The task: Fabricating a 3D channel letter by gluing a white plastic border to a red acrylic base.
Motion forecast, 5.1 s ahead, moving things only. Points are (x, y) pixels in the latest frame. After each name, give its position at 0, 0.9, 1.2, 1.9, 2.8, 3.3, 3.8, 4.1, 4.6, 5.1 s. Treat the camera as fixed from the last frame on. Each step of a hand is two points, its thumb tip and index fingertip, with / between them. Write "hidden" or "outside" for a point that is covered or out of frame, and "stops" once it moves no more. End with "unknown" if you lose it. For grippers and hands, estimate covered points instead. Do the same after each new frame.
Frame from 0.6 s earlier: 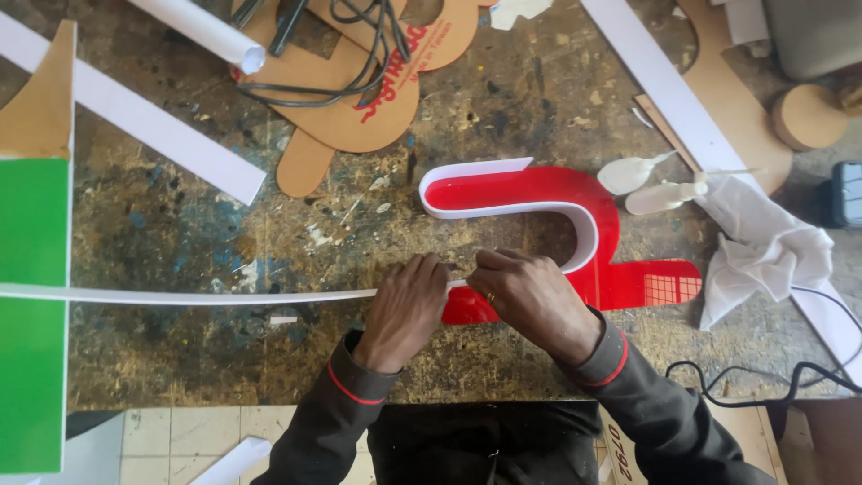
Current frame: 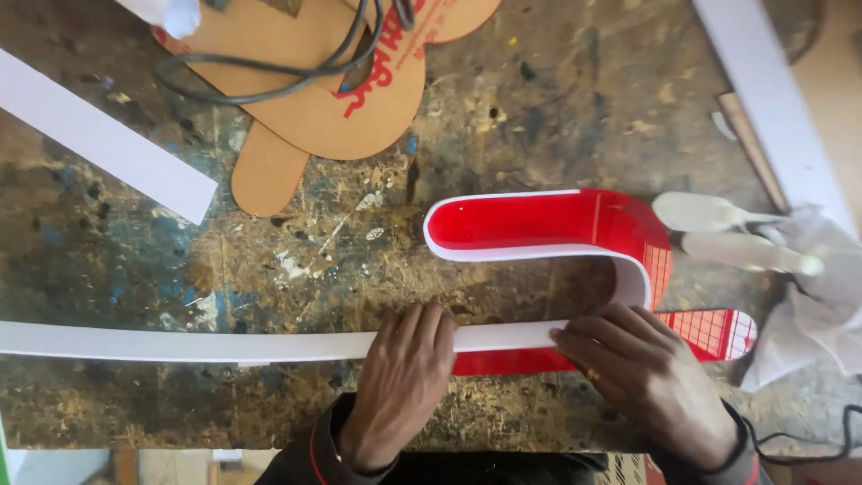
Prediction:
red acrylic letter base: (657, 294) (657, 294) (657, 294) (620, 320) (599, 358) (625, 347) stops
long bent white plastic border strip: (469, 337) (469, 337) (462, 337) (454, 307) (435, 311) (449, 329) (431, 318) (433, 330) (436, 325) (429, 312)
left hand: (446, 330)/(443, 324) (441, 332)/(445, 320) (443, 330)/(445, 327) (439, 308)/(435, 301) (423, 313)/(423, 309) (428, 311)/(426, 306) (405, 307)/(419, 301) (164, 288)/(172, 261) (342, 298)/(340, 270) (346, 291)/(323, 255)
right hand: (575, 355)/(557, 337) (570, 347)/(553, 330) (597, 386)/(611, 351) (600, 397)/(650, 357) (560, 432)/(606, 398) (466, 369)/(470, 338) (471, 347)/(471, 339) (468, 351)/(472, 341) (456, 358)/(469, 340) (457, 337)/(461, 328)

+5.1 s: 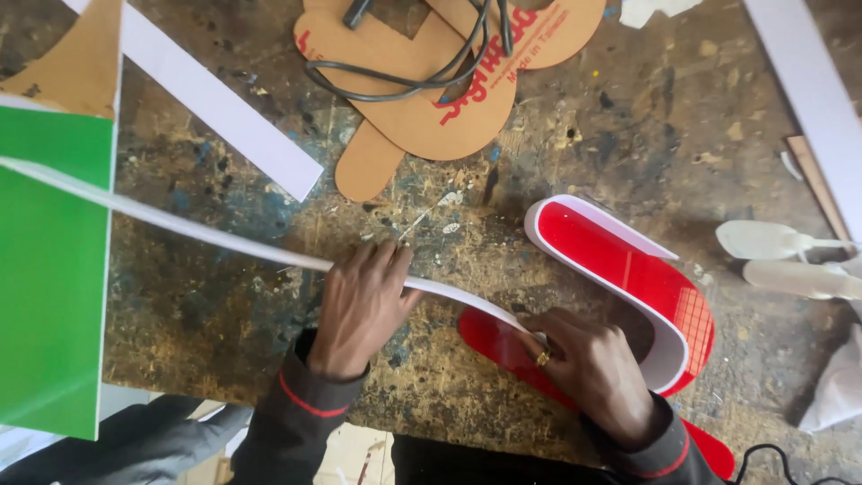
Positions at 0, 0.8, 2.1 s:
left hand: (417, 285)/(404, 247) (409, 323)/(416, 295) (448, 312)/(448, 303)
right hand: (522, 336)/(525, 329) (535, 363)/(515, 316) (505, 337)/(509, 309)

